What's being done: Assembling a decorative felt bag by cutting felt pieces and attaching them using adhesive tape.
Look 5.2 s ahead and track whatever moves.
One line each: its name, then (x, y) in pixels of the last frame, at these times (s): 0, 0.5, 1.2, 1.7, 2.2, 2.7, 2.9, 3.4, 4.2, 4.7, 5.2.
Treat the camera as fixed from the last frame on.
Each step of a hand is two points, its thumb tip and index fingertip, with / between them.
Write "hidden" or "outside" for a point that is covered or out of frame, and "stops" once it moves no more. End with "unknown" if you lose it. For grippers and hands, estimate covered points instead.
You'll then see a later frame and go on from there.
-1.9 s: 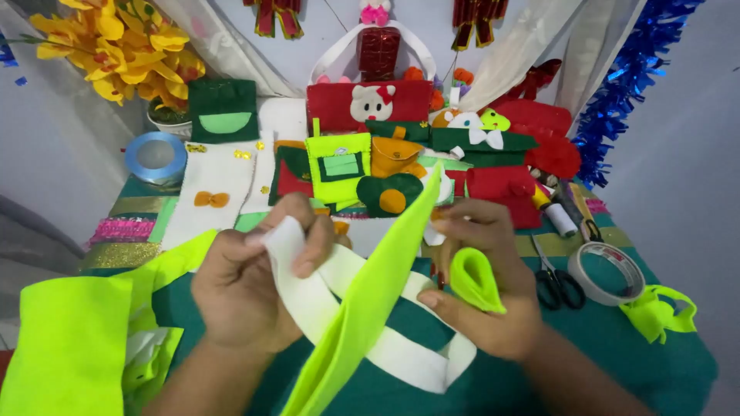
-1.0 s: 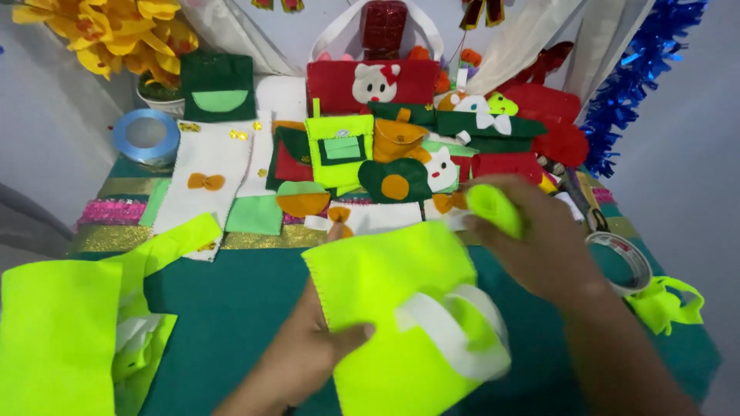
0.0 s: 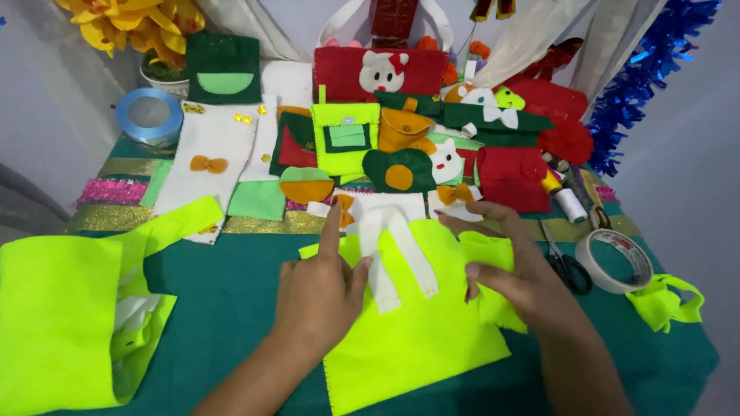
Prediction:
small neon yellow rectangular felt pouch: (493, 277) (396, 294) (376, 307) (388, 326) (429, 313) stops
neon yellow felt semicircle: hidden hidden hidden (376, 306) (335, 263) (333, 259) (332, 261) (330, 258) (335, 251) stops
left hand: (373, 264)/(340, 203) (350, 310)/(286, 242) (341, 296)/(350, 259) (350, 312)/(364, 294) (308, 279)/(309, 277) (317, 271)/(277, 231) (318, 270)/(285, 229) (332, 278)/(291, 227) (317, 252)/(308, 209) (310, 261)/(320, 206) (314, 264)/(322, 208)
right hand: (459, 268)/(462, 213) (392, 277)/(388, 264) (393, 312)/(400, 302) (400, 331)/(419, 328) (447, 275)/(451, 231) (341, 252)/(342, 252) (345, 251)/(341, 250) (349, 249)/(333, 236) (353, 250)/(339, 244) (367, 248)/(360, 246) (361, 247)/(352, 251)

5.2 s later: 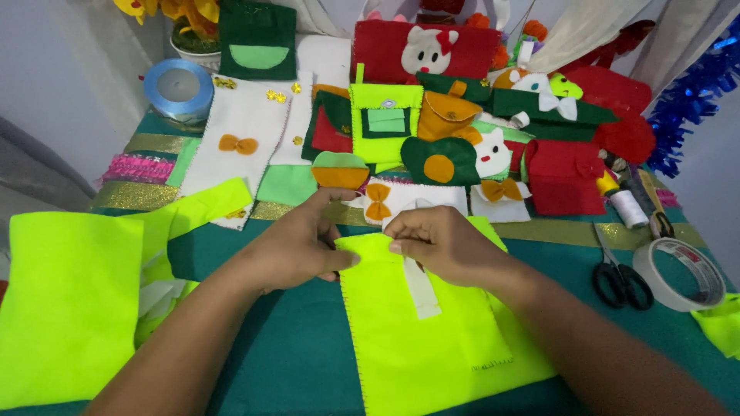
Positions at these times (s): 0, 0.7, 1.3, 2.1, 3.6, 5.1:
small neon yellow rectangular felt pouch: (472, 324) (472, 324) (472, 324) (472, 324) (472, 324) (514, 299)
left hand: (346, 260)/(356, 199) (343, 252)/(352, 197) (349, 249)/(342, 198) (348, 253)/(347, 216) (380, 291)/(393, 264) (452, 318)/(415, 222)
right hand: (397, 244)/(386, 247) (402, 256)/(400, 258) (391, 264)/(385, 261) (402, 253)/(408, 253) (528, 173)/(513, 177) (511, 273)/(506, 254)

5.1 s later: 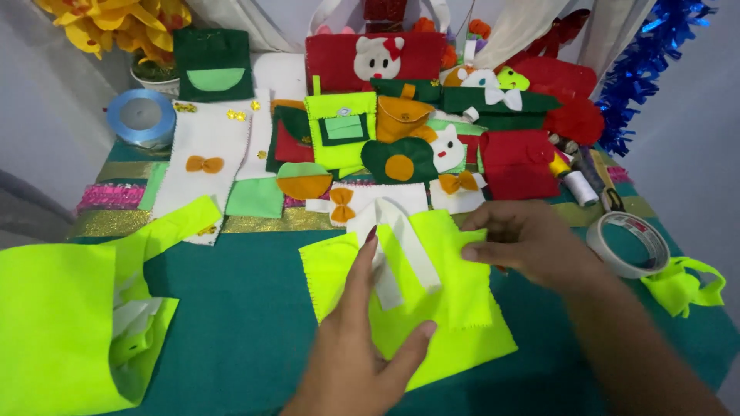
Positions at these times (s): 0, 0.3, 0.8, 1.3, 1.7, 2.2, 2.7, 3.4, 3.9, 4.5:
small neon yellow rectangular felt pouch: (467, 280) (450, 292) (444, 344) (438, 355) (417, 358) (442, 377) (441, 388) (371, 351) (318, 249) (317, 161)
orange and mint round felt piece: (304, 180) (304, 180) (304, 180) (304, 180) (304, 180) (304, 180) (304, 180) (300, 180) (421, 101) (494, 157)
left hand: (410, 302)/(367, 217) (446, 322)/(437, 263) (441, 330)/(414, 276) (424, 328)/(417, 323) (428, 351)/(419, 354) (434, 375)/(462, 340) (473, 397)/(474, 327) (382, 299)/(406, 309) (322, 248)/(279, 200) (310, 184)/(294, 154)
right hand: (468, 257)/(464, 239) (449, 264)/(444, 243) (446, 314)/(431, 277) (433, 325)/(429, 319) (449, 352)/(436, 344) (479, 382)/(469, 375) outside/(447, 388) (321, 168)/(311, 171) (430, 102)/(460, 74) (487, 182)/(495, 170)

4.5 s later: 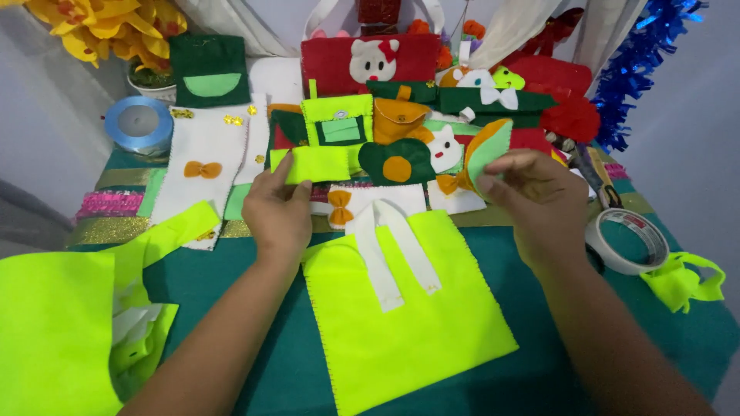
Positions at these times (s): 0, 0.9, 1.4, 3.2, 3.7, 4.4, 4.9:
orange and mint round felt piece: (487, 156) (416, 310) (403, 272) (389, 279) (404, 284) (405, 253) (413, 250)
left hand: (305, 186)/(289, 158) (429, 314)/(426, 276) (378, 293)/(395, 263) (386, 297)/(395, 268) (392, 282)/(406, 266) (398, 251)/(397, 229) (409, 254)/(397, 222)
right hand: (480, 180)/(488, 169) (444, 310)/(434, 291) (496, 410)/(510, 391) unknown

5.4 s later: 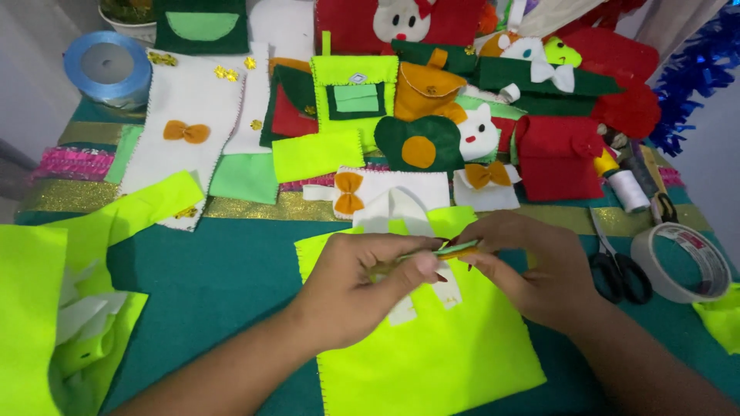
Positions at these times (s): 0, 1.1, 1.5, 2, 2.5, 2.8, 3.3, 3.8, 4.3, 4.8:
orange and mint round felt piece: (445, 251) (400, 223) (431, 239) (485, 209) (467, 232) (467, 237) (500, 253) (436, 259) (463, 239) (456, 240)
left hand: (435, 260)/(449, 258) (398, 225)/(391, 189) (423, 234)/(380, 161) (381, 197)/(340, 140) (418, 272)/(431, 221) (416, 274)/(430, 211) (422, 255)/(438, 228) (430, 256)/(419, 199) (405, 231)/(399, 195) (443, 307)/(455, 262)
right hand: (470, 257)/(467, 240) (491, 240)/(479, 231) (449, 254)/(488, 210) (495, 237)/(485, 195) (477, 252)/(459, 216) (466, 260)/(460, 217) (520, 252)/(476, 227) (455, 251)/(453, 196) (483, 230)/(483, 219) (470, 232)/(471, 226)

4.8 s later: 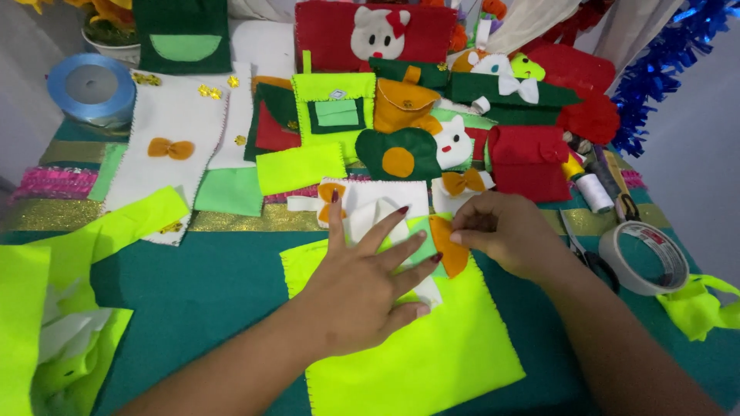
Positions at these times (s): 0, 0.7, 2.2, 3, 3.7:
white adhesive tape roll: (644, 257) (644, 257) (644, 257) (643, 240) (461, 407)
left hand: (428, 308)/(437, 265) (445, 341)/(455, 277) (465, 266)/(476, 235) (521, 338)/(503, 262) outside/(448, 310)
right hand: (451, 236)/(452, 231) (454, 236)/(458, 231) (466, 242)/(458, 225) (627, 271)/(644, 260) outside

